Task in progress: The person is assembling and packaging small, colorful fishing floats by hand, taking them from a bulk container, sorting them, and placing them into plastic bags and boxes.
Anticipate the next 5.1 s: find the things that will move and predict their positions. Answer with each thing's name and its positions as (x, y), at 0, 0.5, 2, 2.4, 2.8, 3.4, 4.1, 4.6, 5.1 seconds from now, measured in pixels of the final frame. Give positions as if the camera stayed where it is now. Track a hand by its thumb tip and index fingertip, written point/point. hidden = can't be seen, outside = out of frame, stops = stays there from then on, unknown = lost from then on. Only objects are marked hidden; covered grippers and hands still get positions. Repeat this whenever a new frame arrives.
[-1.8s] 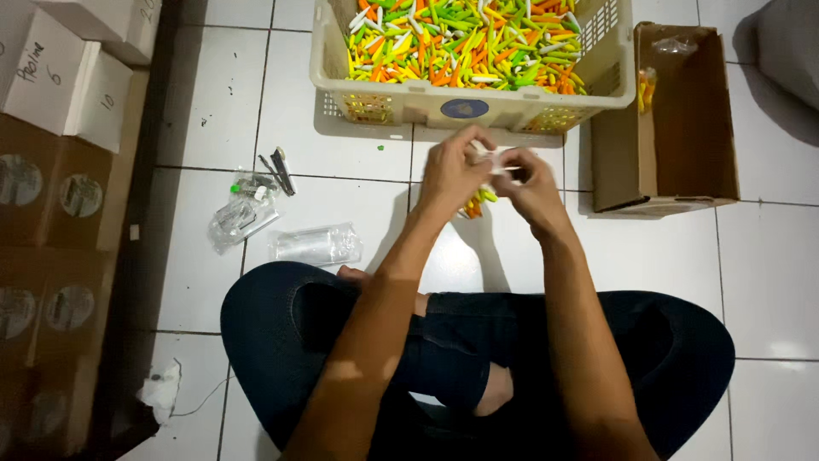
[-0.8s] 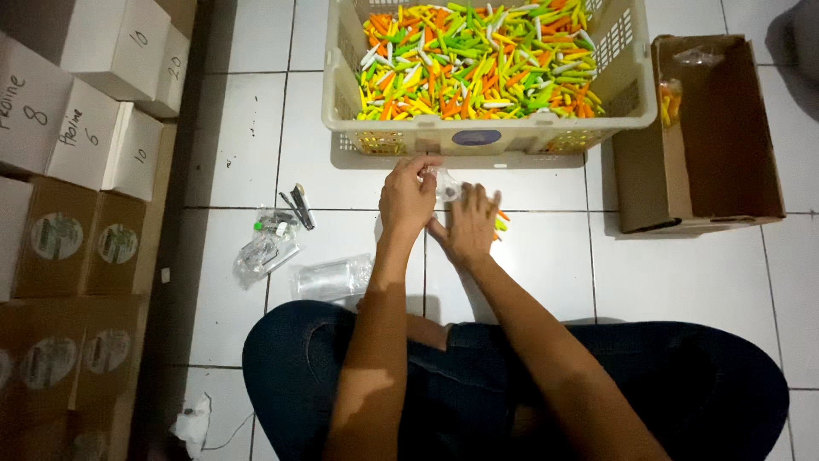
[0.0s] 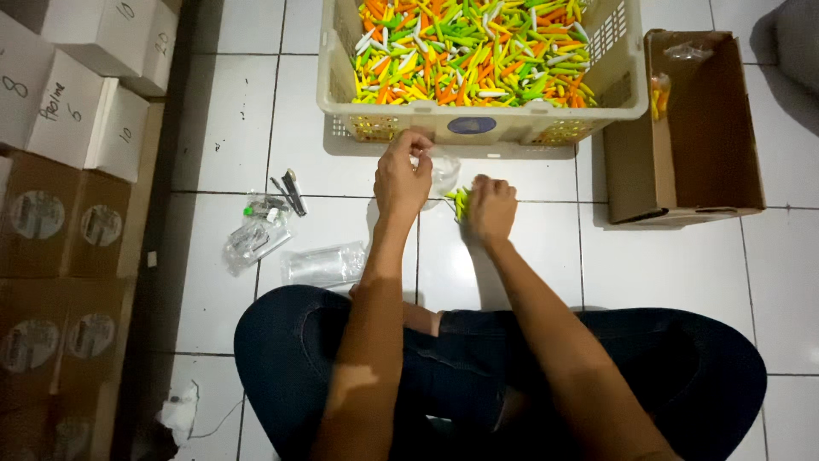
small clear plastic bag: (442, 172) (435, 167) (471, 167) (455, 173) (453, 176) (464, 168) (470, 163) (473, 185) (449, 199)
small bunch of colorful floats: (463, 202) (457, 194) (514, 217) (508, 226) (506, 222) (514, 224) (515, 215) (508, 223) (501, 224)
left hand: (424, 154)/(429, 147) (412, 158)/(429, 162) (481, 203)/(508, 181) (478, 202)/(507, 176) (484, 209)/(508, 188) (481, 199)/(512, 181) (487, 193)/(509, 180) (496, 199)/(514, 182) (492, 206)/(513, 187)
right hand: (473, 185)/(478, 180) (446, 205)/(454, 192) (494, 197)/(493, 190) (489, 186)/(482, 191) (507, 191)/(489, 207) (493, 191)/(493, 200) (504, 185)/(492, 183) (514, 187)/(499, 198) (502, 193)/(492, 200)

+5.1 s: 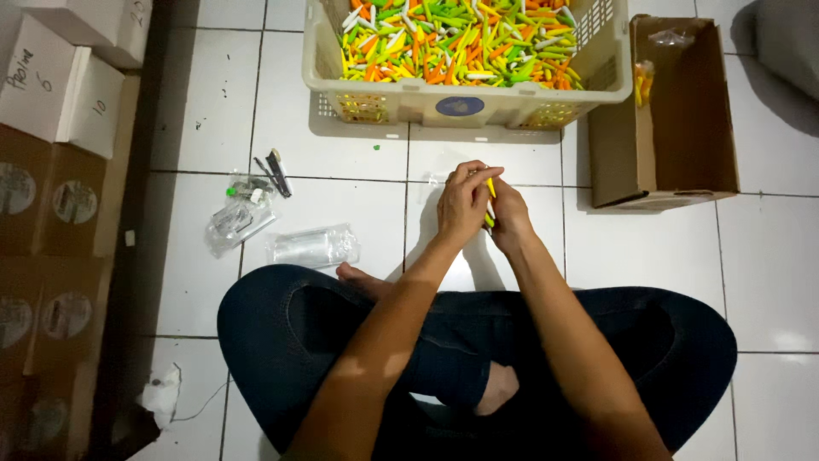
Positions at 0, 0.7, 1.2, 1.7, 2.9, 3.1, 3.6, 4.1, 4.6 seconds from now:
small clear plastic bag: (438, 182) (440, 177) (443, 174) (459, 190) (462, 178) (458, 176) (457, 175) (471, 182) (484, 194)
small bunch of colorful floats: (490, 202) (484, 210) (486, 210) (487, 199) (481, 191) (476, 190) (481, 188) (477, 186) (485, 182)
left hand: (480, 189)/(501, 171) (477, 172)/(484, 150) (486, 178)/(495, 163) (483, 204)/(499, 171) (489, 196)/(494, 184) (486, 195)/(491, 179) (482, 195)/(493, 165) (483, 182)/(487, 165) (477, 190)/(491, 174)
right hand: (490, 178)/(480, 185) (485, 167)/(467, 177) (486, 174)/(475, 188) (490, 177)/(481, 188) (497, 177)/(484, 187) (492, 179)/(480, 187) (482, 177)/(474, 167) (485, 180)/(474, 171) (484, 193)/(476, 189)

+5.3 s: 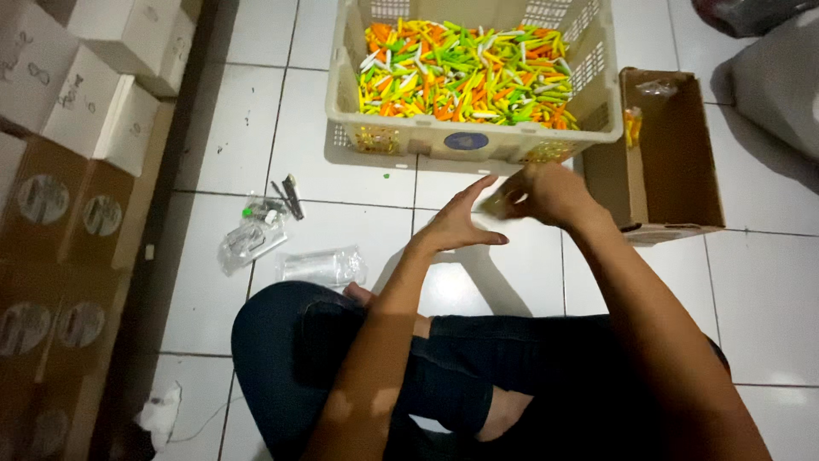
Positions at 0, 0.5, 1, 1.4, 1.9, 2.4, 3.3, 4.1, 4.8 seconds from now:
small clear plastic bag: (496, 205) (493, 212) (512, 209) (513, 218) (628, 157) (698, 129) (637, 127) stops
small bunch of colorful floats: (499, 207) (480, 238) (494, 232) (499, 242) (613, 169) (702, 141) (630, 149) stops
left hand: (506, 245)/(495, 178) (499, 233)/(497, 230) (510, 212)/(513, 212) (510, 212)/(512, 219) (507, 221)/(509, 208) (456, 263)/(458, 224) (458, 257)/(458, 227) (457, 256)/(457, 226) (441, 164)/(452, 140)
right hand: (498, 211)/(504, 199) (487, 218)/(498, 151) (526, 175)/(534, 163) (527, 174)/(530, 168) (672, 138)/(658, 127) (709, 111)/(692, 112) (646, 103)/(649, 98) (658, 117)/(668, 79) (474, 115)/(480, 78)

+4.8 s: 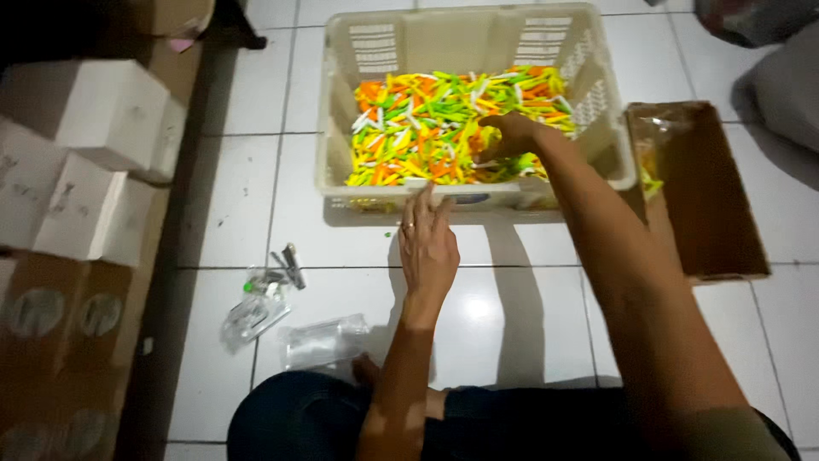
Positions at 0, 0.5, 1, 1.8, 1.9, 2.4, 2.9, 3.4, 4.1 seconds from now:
handful of mostly yellow and orange floats: hidden hidden (459, 153) (497, 164) (488, 212) (482, 291) (476, 298) (470, 297) (456, 290)
left hand: (441, 227)/(450, 202) (421, 234)/(423, 194) (430, 233)/(430, 190) (426, 162)/(461, 138) (429, 194)/(471, 172) (443, 259)/(476, 242) (453, 263)/(475, 245) (453, 273)/(464, 255) (438, 270)/(444, 257)
right hand: (475, 163)/(480, 122) (422, 175)/(438, 158) (461, 164)/(454, 148) (504, 163)/(500, 152) (476, 224)/(490, 205) (468, 298)/(475, 293) (509, 301)/(515, 276) (509, 290)/(514, 271) (518, 259)/(523, 248)

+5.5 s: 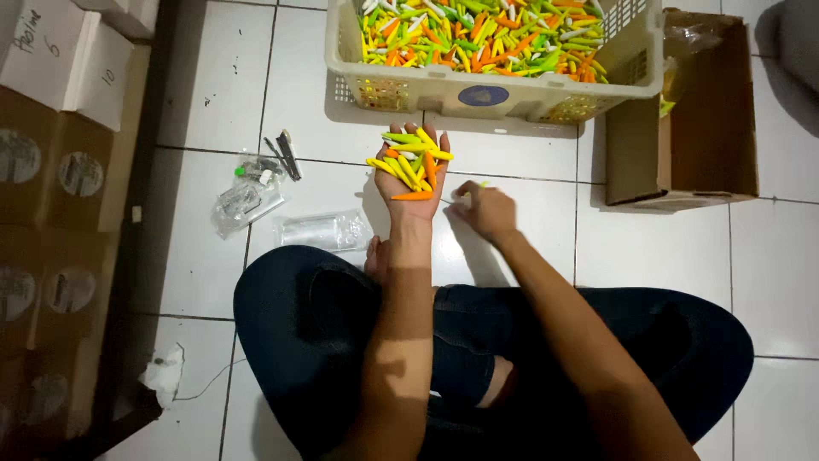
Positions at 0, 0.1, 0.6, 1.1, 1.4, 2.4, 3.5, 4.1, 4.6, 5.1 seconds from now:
handful of mostly yellow and orange floats: (412, 164) (413, 165) (416, 166) (419, 163) (422, 165) (421, 170) (433, 169) (428, 167) stops
white floats: (457, 195) (461, 191) (482, 172) (529, 171) (490, 163) hidden hidden hidden (465, 183) (465, 183)
orange float: (430, 169) (430, 171) (434, 172) (437, 170) (440, 173) (439, 176) (500, 134) (474, 156) (452, 176) (452, 176)
yellow float: hidden hidden hidden hidden hidden hidden (458, 161) (454, 160) (456, 161) (475, 175)
left hand: (387, 143)/(394, 125) (387, 144)/(395, 127) (393, 144)/(401, 128) (395, 143)/(403, 126) (398, 146)/(406, 130) (397, 148)/(407, 132) (411, 150)/(418, 136) (405, 147)/(414, 132) stops
right hand: (455, 207)/(461, 196) (458, 206)/(454, 201) (485, 163)/(479, 163) (520, 166)/(519, 163) (491, 173)/(485, 160) (450, 190)/(461, 168) (492, 135)/(494, 143) (462, 185)/(469, 165) (457, 166)/(458, 151) (487, 174)/(487, 170)

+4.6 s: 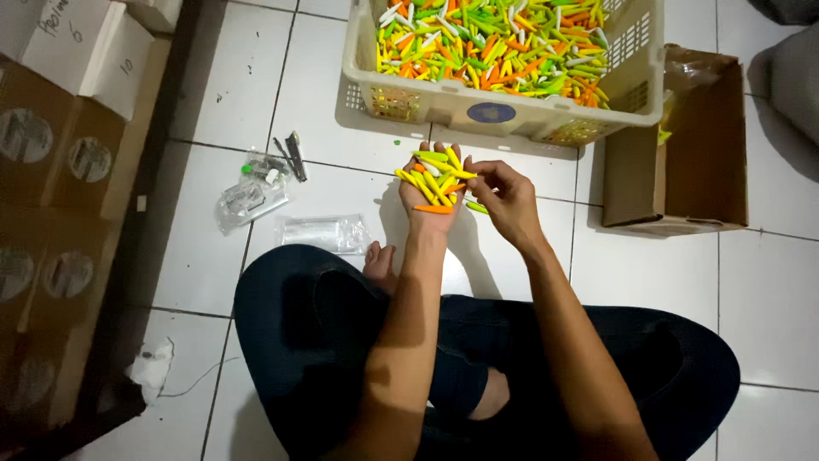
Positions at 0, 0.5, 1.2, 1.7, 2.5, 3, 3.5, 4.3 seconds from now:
yellow float: (463, 174) (479, 190) hidden hidden hidden hidden (480, 186) hidden
yellow-green float: hidden hidden hidden hidden (463, 168) (472, 173) (493, 166) (471, 186)
left hand: (416, 159)/(426, 145) (411, 157)/(420, 143) (425, 166)/(437, 153) (426, 154)/(440, 144) (430, 155)/(444, 143) (422, 157)/(437, 141) (409, 149)/(421, 135) (408, 151)/(422, 136)
right hand: (466, 180)/(468, 165) (491, 189)/(491, 186) (461, 172)/(452, 149) (458, 182)/(462, 164) (461, 184)/(465, 157) (467, 185)/(465, 163) (498, 173)/(493, 165) (450, 203)/(460, 189)

